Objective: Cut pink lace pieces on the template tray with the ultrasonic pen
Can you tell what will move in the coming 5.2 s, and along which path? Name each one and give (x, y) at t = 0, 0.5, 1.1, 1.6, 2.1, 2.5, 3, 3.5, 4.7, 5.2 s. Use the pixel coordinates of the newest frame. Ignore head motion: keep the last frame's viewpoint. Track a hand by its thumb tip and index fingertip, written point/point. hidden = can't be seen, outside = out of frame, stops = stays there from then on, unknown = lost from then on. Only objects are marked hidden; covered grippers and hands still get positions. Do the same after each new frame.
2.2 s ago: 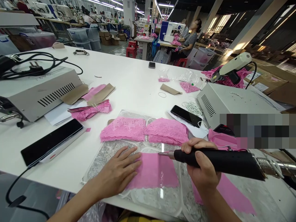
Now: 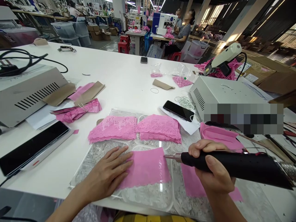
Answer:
black ultrasonic cutting pen: (231, 165) (244, 177) (243, 177) (257, 194) (291, 190) (278, 180) (278, 180) (280, 184) (290, 194) outside
left hand: (125, 170)/(135, 162) (125, 171)/(137, 162) (125, 171)/(136, 162) (125, 172)/(137, 163) (170, 200)/(176, 190) (191, 206)/(194, 193) (189, 208)/(193, 196) (191, 212)/(193, 200) (190, 213)/(193, 202) (188, 184)/(191, 174)
right hand: (208, 156)/(206, 152) (222, 168)/(217, 160) (215, 167)/(213, 161) (236, 185)/(227, 174) (262, 175)/(259, 169) (244, 163)/(246, 160) (247, 166)/(247, 162) (250, 171)/(248, 167) (264, 189)/(255, 180) (270, 172)/(272, 168)

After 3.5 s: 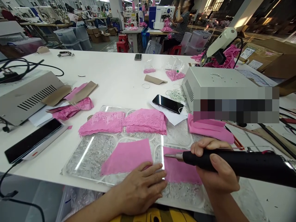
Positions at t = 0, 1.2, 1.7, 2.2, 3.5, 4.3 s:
black ultrasonic cutting pen: (234, 164) (238, 171) (262, 168) (251, 164) outside outside
left hand: (164, 194)/(168, 185) (163, 195)/(168, 187) (164, 170)/(169, 162) (164, 167)/(169, 158) (160, 165)/(168, 157) (161, 164)/(168, 156)
right hand: (211, 154)/(210, 150) (217, 168)/(212, 161) (233, 155)/(235, 151) (225, 152)/(226, 148) (275, 162)/(274, 157) (267, 161)/(268, 157)

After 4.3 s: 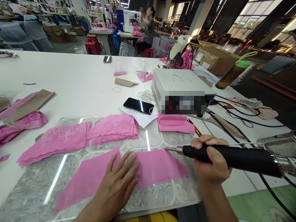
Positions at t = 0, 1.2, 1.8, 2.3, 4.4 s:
black ultrasonic cutting pen: (230, 158) (267, 180) (269, 182) (285, 189) hidden
left hand: (133, 175)/(140, 164) (132, 174)/(141, 162) (132, 174)/(141, 162) (132, 174)/(141, 162) (64, 198)/(70, 197)
right hand: (209, 150)/(210, 146) (244, 169)/(241, 162) (245, 172)/(241, 164) (256, 175)/(253, 169) unknown

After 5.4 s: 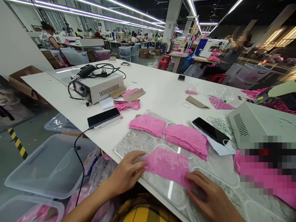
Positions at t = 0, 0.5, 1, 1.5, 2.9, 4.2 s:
pink lace piece: (167, 165) (169, 160) (152, 116) (181, 132) (189, 135) (188, 138)
left hand: (143, 167)/(148, 164) (147, 153)/(147, 158) (135, 114)/(135, 117) (165, 135)/(167, 132) (184, 136)/(182, 131) (169, 130)/(173, 131)
right hand: (189, 186)/(185, 179) (190, 169)/(191, 177) (165, 123)/(164, 126) (191, 142)/(190, 140) (191, 136)/(191, 136) (215, 150)/(212, 144)

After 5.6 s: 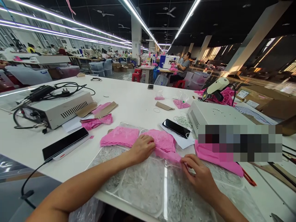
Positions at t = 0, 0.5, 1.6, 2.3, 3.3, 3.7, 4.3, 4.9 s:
pink lace piece: (167, 155) (154, 182) (148, 185) (150, 178) (150, 178) (150, 178) (146, 179) (146, 179)
pink lace piece: (161, 139) (161, 139) (148, 147) (153, 148) (156, 145) (155, 147) (156, 140) (160, 139)
left hand: (154, 148)/(153, 150) (137, 169)/(142, 166) (130, 165)/(131, 163) (145, 157)/(144, 153) (146, 153)/(146, 155) (140, 164)/(147, 155) (162, 158)/(159, 148) (161, 153)/(160, 148)
right hand: (182, 164)/(179, 166) (173, 183)/(171, 185) (152, 139)/(148, 139) (164, 145)/(160, 145) (168, 152)/(162, 149) (167, 140)/(165, 143) (164, 132)/(166, 131) (164, 132)/(166, 129)

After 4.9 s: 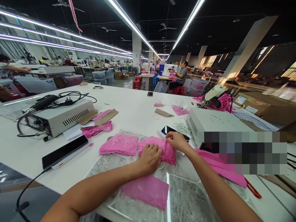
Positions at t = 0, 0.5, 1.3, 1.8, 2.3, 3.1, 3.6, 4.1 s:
pink lace piece: (160, 147) (156, 147) (152, 148) (152, 148) (152, 148) (175, 145) (194, 165) (207, 184)
left hand: (161, 161)/(160, 156) (151, 140)/(149, 139) (151, 141)/(150, 140) (149, 142)/(149, 141) unknown
right hand: (164, 139)/(165, 136) (166, 138)/(166, 136) (148, 143)/(149, 141) (150, 142)/(151, 141) (148, 142)/(149, 141) (184, 143)/(182, 141) (204, 160)/(202, 159) (234, 197)/(235, 197)

